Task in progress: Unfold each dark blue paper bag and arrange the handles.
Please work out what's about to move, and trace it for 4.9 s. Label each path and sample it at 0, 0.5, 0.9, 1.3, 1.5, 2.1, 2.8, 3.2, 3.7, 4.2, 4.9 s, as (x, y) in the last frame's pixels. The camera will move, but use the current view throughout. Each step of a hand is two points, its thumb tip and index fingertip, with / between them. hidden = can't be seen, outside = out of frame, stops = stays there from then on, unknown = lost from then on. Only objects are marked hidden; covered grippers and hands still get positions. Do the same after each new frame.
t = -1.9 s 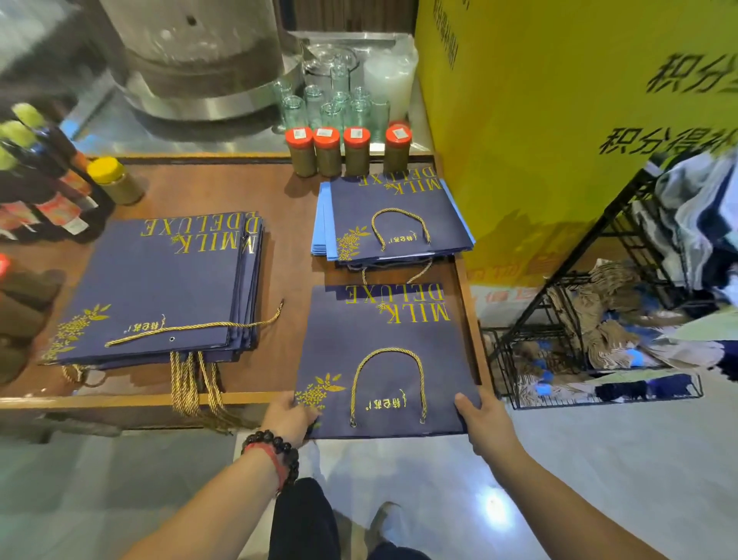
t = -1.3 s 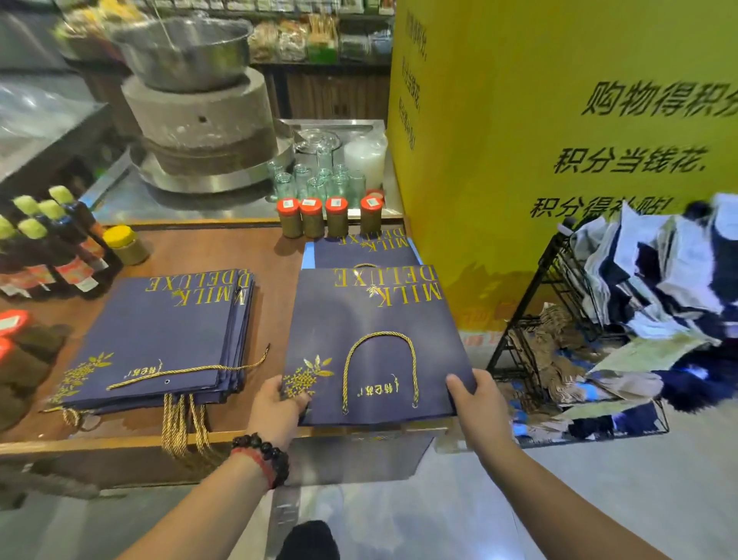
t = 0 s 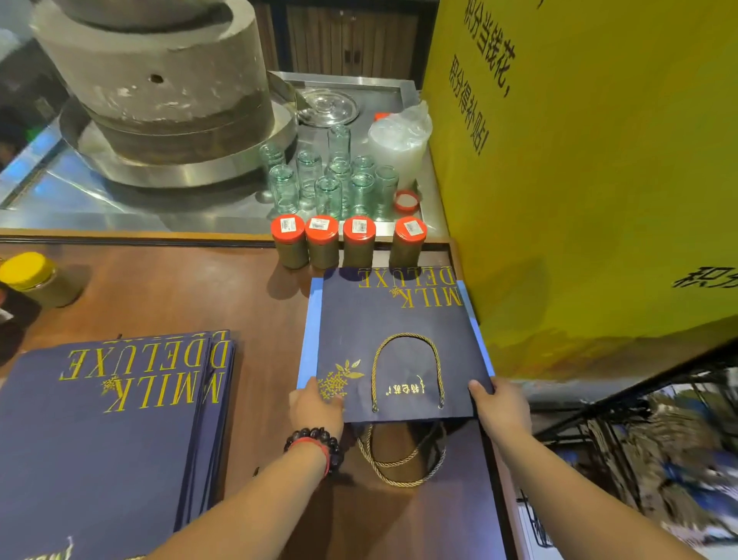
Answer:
dark blue paper bag with gold rope handles: (92, 450) (92, 450) (92, 450) (92, 450) (102, 454) (107, 454) outside outside outside outside (375, 522)
left hand: (335, 397)/(326, 402) (332, 390)/(317, 390) (320, 439)/(310, 426) (161, 518)/(163, 501) (67, 532)/(73, 500) outside outside outside outside outside/(353, 558) (399, 535)/(379, 516)
right hand: (474, 382)/(478, 389) (469, 386)/(487, 387) (428, 425)/(432, 409) (250, 510)/(265, 490) (175, 513)/(198, 495) (152, 508)/(186, 489) (219, 551)/outside outside outside outside outside

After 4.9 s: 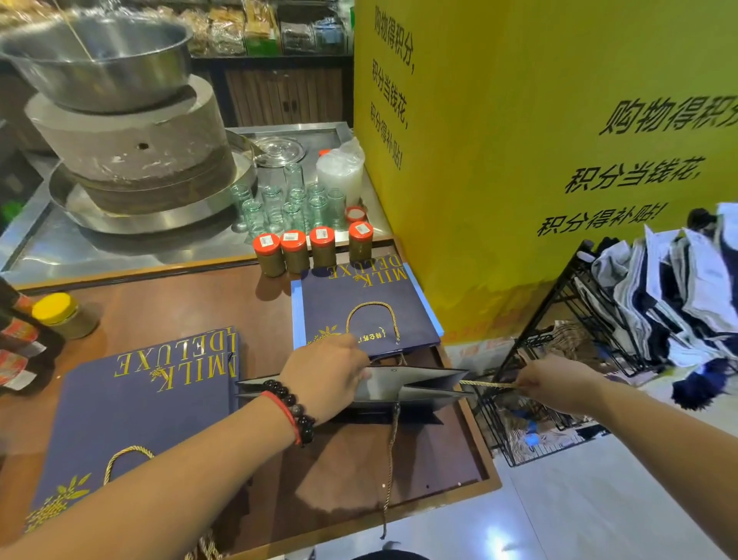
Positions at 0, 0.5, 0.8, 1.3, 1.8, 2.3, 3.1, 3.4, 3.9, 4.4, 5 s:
dark blue paper bag with gold rope handles: (363, 393) (381, 392) (374, 396) (363, 413) (362, 416) (363, 414) (359, 420) (356, 415) (346, 393) (343, 385) (351, 388)
left hand: (371, 361)/(361, 364) (391, 362)/(390, 361) (389, 356)/(386, 364) (379, 362)/(377, 374) (383, 362)/(381, 369) (374, 353)/(375, 362) (364, 362)/(369, 371) (367, 347)/(361, 353) (305, 379)/(302, 382) (305, 377)/(300, 376) (301, 364)/(299, 364)
right hand: (518, 388)/(529, 401) (439, 331)/(435, 339) (399, 344)/(409, 347) (385, 355)/(389, 361) (387, 362)/(389, 368) (401, 356)/(388, 351) (391, 364)/(395, 378) (395, 381)/(397, 394) (400, 350)/(399, 353) (402, 356)/(416, 336) (420, 473)/(417, 486)

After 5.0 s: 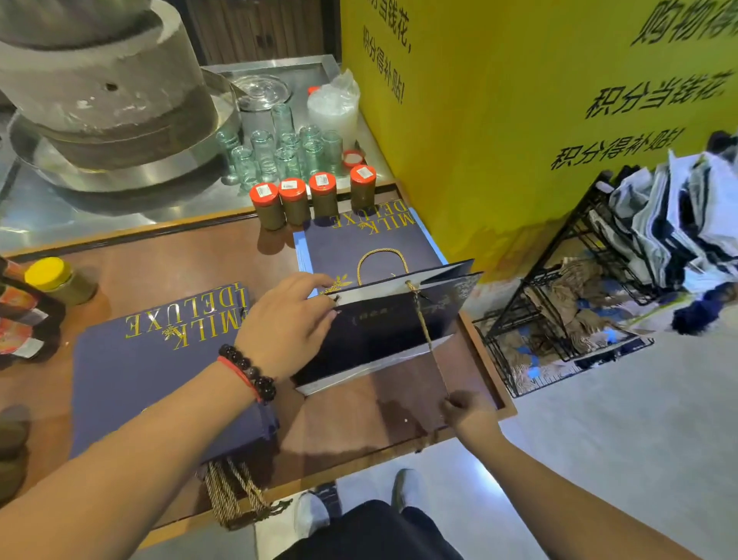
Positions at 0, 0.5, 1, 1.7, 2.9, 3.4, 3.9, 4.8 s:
dark blue paper bag with gold rope handles: (375, 333) (376, 331) (376, 321) (376, 318) (378, 342) (360, 352) (368, 331) (373, 344)
left hand: (330, 310)/(325, 311) (332, 307)/(327, 307) (332, 313)/(327, 320) (329, 320)/(328, 330) (338, 335)/(339, 331) (327, 336)/(326, 348) (328, 332)/(326, 331) (318, 325)/(321, 310)
right hand: (443, 408)/(442, 419) (478, 449)/(479, 461) (354, 350)/(350, 339) (338, 334)/(344, 330) (349, 324)/(359, 341) (368, 312)/(368, 322) (364, 344)/(355, 338) (317, 390)/(324, 389)

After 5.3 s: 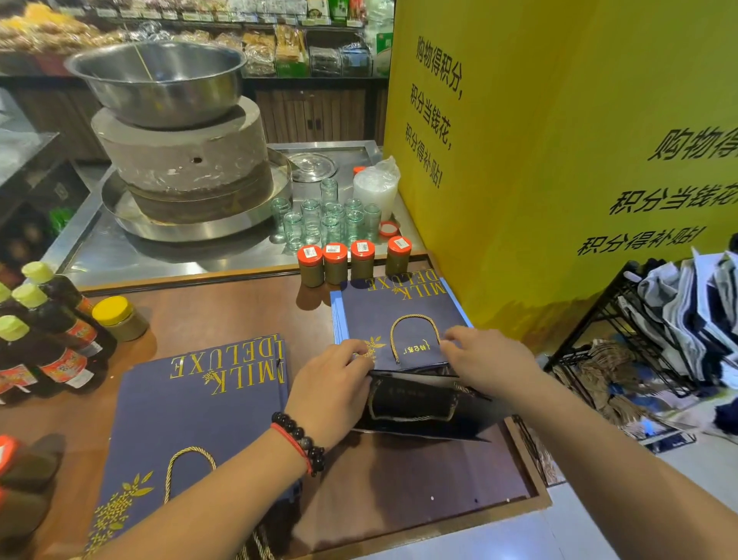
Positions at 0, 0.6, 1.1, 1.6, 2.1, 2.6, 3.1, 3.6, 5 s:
dark blue paper bag with gold rope handles: (413, 406) (415, 403) (411, 418) (423, 443) (423, 452) (423, 453) (425, 454) (443, 475) (414, 330)
left hand: (363, 386)/(365, 375) (361, 388)/(367, 380) (377, 394)/(376, 397) (396, 498)/(410, 488) outside/(416, 535) outside/(423, 531) outside/(402, 536) (380, 552)/(385, 553) (373, 372)/(368, 373)
right hand: (446, 340)/(447, 343) (486, 318)/(492, 310) (448, 425)/(439, 374) (487, 485)/(469, 466) (489, 551)/(466, 513) outside/(449, 537) outside/(504, 512) (512, 511)/(509, 512) (471, 352)/(479, 347)

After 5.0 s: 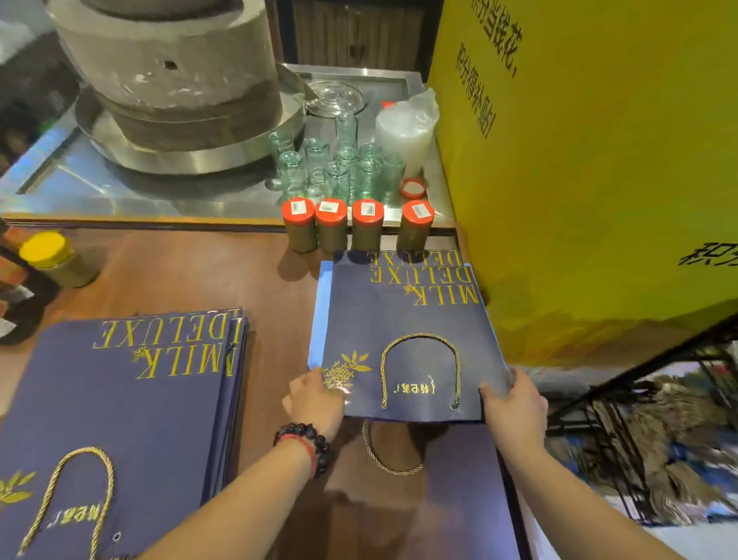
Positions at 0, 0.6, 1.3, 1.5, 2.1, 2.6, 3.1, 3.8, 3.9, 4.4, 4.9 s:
dark blue paper bag with gold rope handles: (409, 337) (403, 312) stops
dark blue paper bag with gold rope handles: (110, 433) (110, 433) (110, 433) (110, 433) (117, 421) (101, 429) (49, 488) (308, 550) (344, 551) outside outside
left hand: (340, 388)/(335, 387) (339, 361)/(333, 355) (321, 433)/(314, 410) (249, 448)/(246, 425) (1, 503)/outside outside outside (218, 524)/(219, 512) (267, 528)/(261, 521) outside/(321, 554) (336, 551)/(306, 494)
right hand: (483, 384)/(497, 375) (468, 358)/(480, 347) (373, 422)/(378, 407) (289, 456)/(305, 437) (170, 477)/(208, 426) (155, 465)/(174, 436) (171, 443)/(159, 439) (440, 486)/outside (453, 507)/outside (345, 516)/(327, 559) (352, 545)/outside

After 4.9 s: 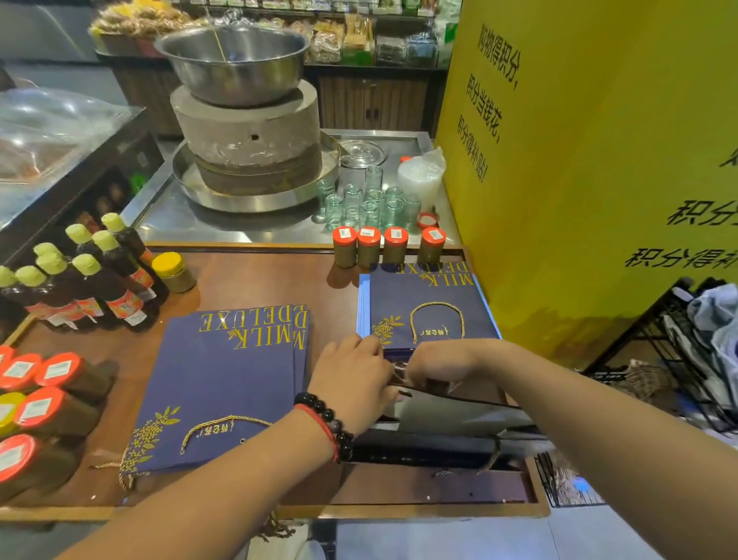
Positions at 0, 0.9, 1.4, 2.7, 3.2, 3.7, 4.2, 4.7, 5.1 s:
dark blue paper bag with gold rope handles: (432, 427) (443, 417) (456, 422) stops
left hand: (408, 386)/(387, 369) (438, 375)/(419, 380) (485, 373)/(474, 379) (485, 375)/(481, 384) stops
right hand: (415, 388)/(422, 396) (565, 363)/(584, 385) (516, 333)/(517, 339) (508, 348)/(500, 333) (503, 342)/(492, 330) (498, 363)/(496, 360) (501, 366)/(494, 345) (491, 377)/(475, 353) (490, 371)/(477, 352)

